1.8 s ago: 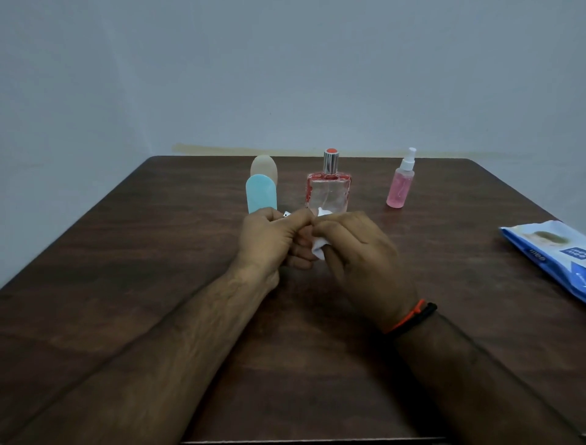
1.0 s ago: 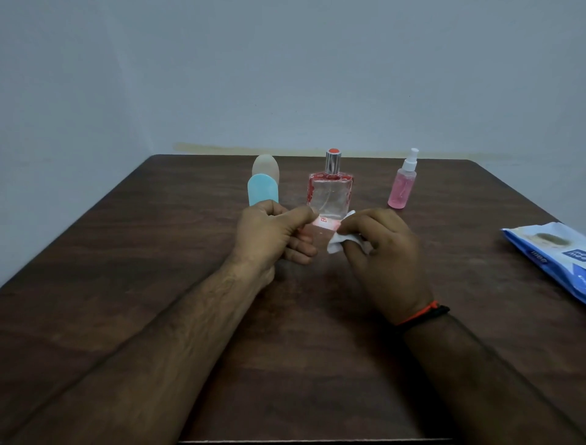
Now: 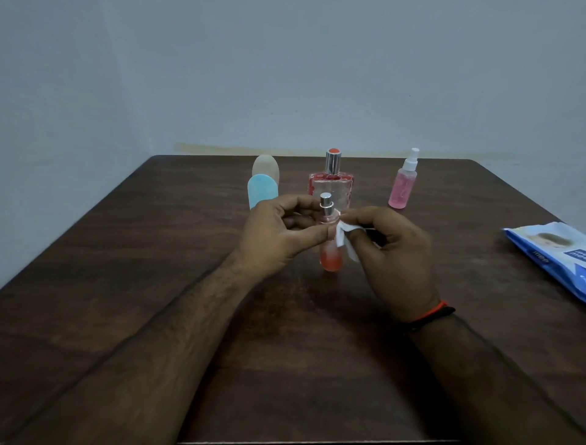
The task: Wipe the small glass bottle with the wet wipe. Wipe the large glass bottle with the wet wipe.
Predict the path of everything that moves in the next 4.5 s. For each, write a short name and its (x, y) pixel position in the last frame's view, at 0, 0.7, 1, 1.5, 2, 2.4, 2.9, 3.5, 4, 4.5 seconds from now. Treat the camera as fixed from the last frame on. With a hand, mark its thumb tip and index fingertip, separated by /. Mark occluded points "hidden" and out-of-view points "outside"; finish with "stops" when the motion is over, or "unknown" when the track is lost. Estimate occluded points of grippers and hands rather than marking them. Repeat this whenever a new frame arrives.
small orange-pink glass perfume bottle: (331, 237) (342, 256) (356, 234) (395, 212) (421, 210) (421, 207) stops
white wet wipe: (346, 234) (345, 203) (367, 208) (419, 247) (482, 227) (468, 230) (461, 230) (449, 239) (377, 237) (375, 231)
left hand: (333, 233)/(323, 206) (346, 241)/(347, 216) (361, 219)/(352, 200) (395, 197)/(388, 180) (431, 202)/(419, 182) (431, 200)/(421, 181) (427, 206)/(410, 177) (420, 214)/(398, 188) (340, 202)/(303, 173) (346, 191)/(322, 166)
right hand: (352, 223)/(346, 212) (353, 220)/(356, 204) (377, 219)/(374, 210) (416, 237)/(418, 226) (495, 209)/(504, 205) (485, 204)/(489, 219) (479, 206)/(482, 226) (468, 215)/(466, 232) (386, 231)/(386, 226) (381, 229)/(386, 219)

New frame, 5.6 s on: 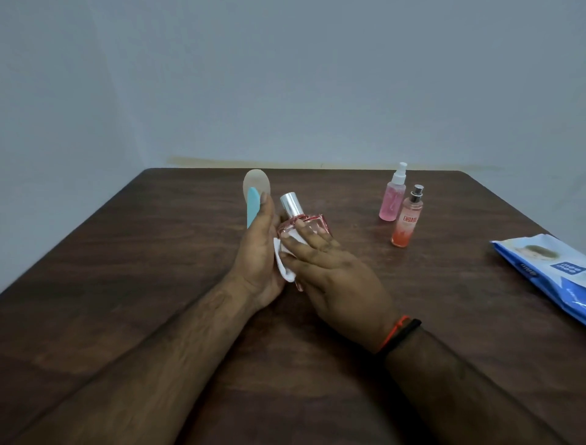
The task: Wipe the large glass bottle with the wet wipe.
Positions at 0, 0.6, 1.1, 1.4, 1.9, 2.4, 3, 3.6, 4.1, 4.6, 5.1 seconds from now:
large square glass perfume bottle: (307, 228) (304, 239) (305, 245) (299, 238) (297, 236) (299, 239) (312, 228) (323, 268) (320, 285) (324, 286) (318, 261)
white wet wipe: (285, 257) (290, 259) (316, 240) (297, 284) (292, 288) (290, 296) (292, 254) (323, 219) (316, 230) (329, 224) (341, 211)
left hand: (268, 195)/(316, 218) (282, 202)/(317, 225) (288, 209)/(304, 214) (279, 206)/(294, 209) (277, 203)/(293, 207) (281, 209)/(295, 211) (273, 195)/(327, 221) (327, 256)/(327, 222) (328, 274)/(329, 216) (339, 274)/(336, 211) (320, 247)/(322, 207)
right hand: (301, 268)/(283, 251) (300, 269)/(286, 257) (332, 249)/(318, 235) (308, 284)/(298, 277) (310, 282)/(299, 283) (303, 290)/(295, 291) (301, 259)/(298, 247) (344, 232)/(332, 213) (336, 244)/(322, 230) (348, 225)/(340, 211) (345, 224)/(343, 207)

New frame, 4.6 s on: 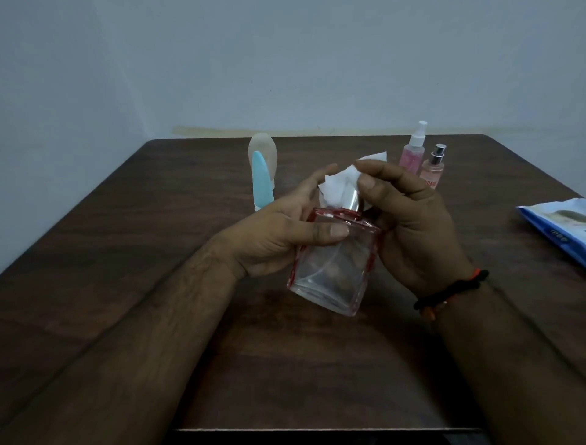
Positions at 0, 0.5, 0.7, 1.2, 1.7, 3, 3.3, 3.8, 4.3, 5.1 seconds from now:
large square glass perfume bottle: (336, 252) (330, 227) (319, 214) (327, 204) (327, 202) (310, 191) (316, 200) (321, 188) (315, 184) (323, 186)
white wet wipe: (342, 184) (355, 171) (351, 171) (356, 170) (359, 167) (306, 219) (321, 189) (329, 192) (305, 222) (359, 186)
left hand: (353, 238)/(350, 172) (332, 211)/(334, 169) (322, 192)/(316, 163) (318, 175)/(318, 169) (339, 196)/(341, 171) (279, 158)/(325, 175) (295, 160)/(341, 176) (312, 172)/(336, 178) (304, 178)/(318, 176) (305, 181)/(321, 168)
right hand: (363, 184)/(355, 169) (360, 184)/(357, 167) (359, 188)/(357, 164) (352, 196)/(360, 161) (351, 192)/(353, 158) (325, 224)/(315, 210) (336, 205)/(326, 180) (347, 203)/(334, 184) (320, 235)/(304, 225) (361, 198)/(364, 174)

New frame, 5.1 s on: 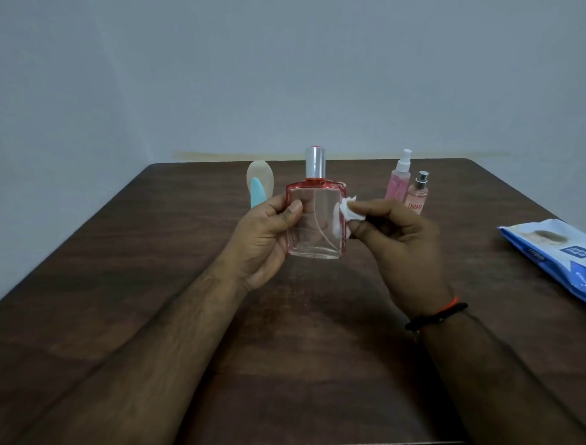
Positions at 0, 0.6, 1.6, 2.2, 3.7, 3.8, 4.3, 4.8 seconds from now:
large square glass perfume bottle: (316, 211) (335, 223) (327, 226) (337, 238) (338, 192) (339, 192) (335, 188) (335, 188)
white wet wipe: (349, 212) (338, 227) (359, 211) (367, 219) (382, 225) (382, 225) (382, 226) (424, 225)
left hand: (300, 207)/(314, 195) (316, 219)/(327, 207) (317, 220)/(324, 202) (324, 232)/(335, 214) (328, 198)/(318, 180) (329, 198)/(319, 181) (341, 206)/(312, 172) (413, 158)/(419, 133)
right hand: (351, 223)/(353, 201) (351, 222)/(349, 203) (371, 212)/(362, 201) (367, 221)/(372, 203) (387, 228)/(394, 211) (387, 227)/(393, 211) (388, 229)/(395, 211) (430, 227)/(440, 212)

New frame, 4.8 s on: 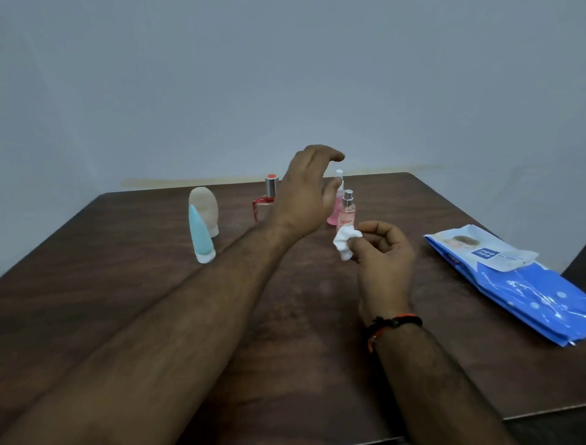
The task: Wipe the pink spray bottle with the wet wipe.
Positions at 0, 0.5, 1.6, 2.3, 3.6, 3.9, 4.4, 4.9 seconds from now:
pink spray bottle with white nozzle: (337, 201) (335, 200) (248, 235) (221, 261) (211, 255) (213, 256) (217, 259) (220, 265)
white wet wipe: (345, 240) (351, 243) (278, 251) (222, 261) stops
left hand: (334, 180)/(336, 158) (349, 179)/(345, 166) (249, 219)/(242, 193) (211, 237)/(211, 221) (209, 231)/(187, 237) (202, 234)/(195, 231) (196, 237)/(204, 218) (203, 241)/(215, 220)
right hand: (351, 241)/(357, 228) (356, 242)/(363, 229) (287, 249)/(284, 233) (233, 264)/(226, 254) (226, 280)/(214, 273) (231, 271)/(219, 264) (225, 271)/(226, 243) (224, 270)/(214, 249)

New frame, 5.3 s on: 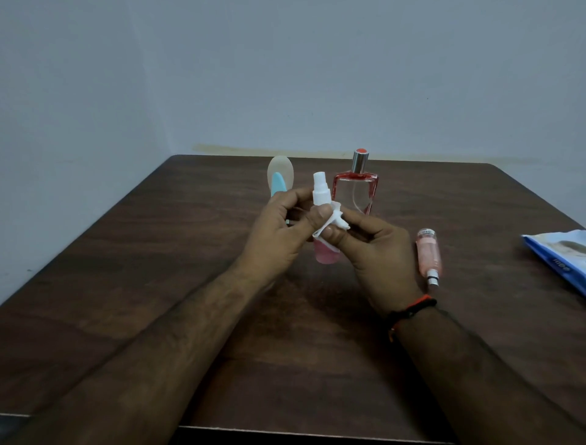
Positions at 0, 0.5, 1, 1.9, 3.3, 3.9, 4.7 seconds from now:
pink spray bottle with white nozzle: (324, 221) (312, 221) (298, 217) (283, 214) (307, 218) (292, 215) (291, 209)
white wet wipe: (332, 223) (323, 220) (317, 224) (310, 242) (320, 212) (307, 249) (327, 222)
left hand: (324, 210)/(325, 195) (309, 209)/(312, 207) (296, 201)/(298, 199) (283, 191)/(277, 196) (296, 201)/(296, 175) (287, 203)/(288, 189) (278, 196)/(279, 186)
right hand: (328, 230)/(334, 203) (324, 230)/(326, 208) (328, 229)/(328, 215) (317, 252)/(310, 241) (330, 225)/(326, 207) (318, 251)/(311, 243) (333, 231)/(331, 220)

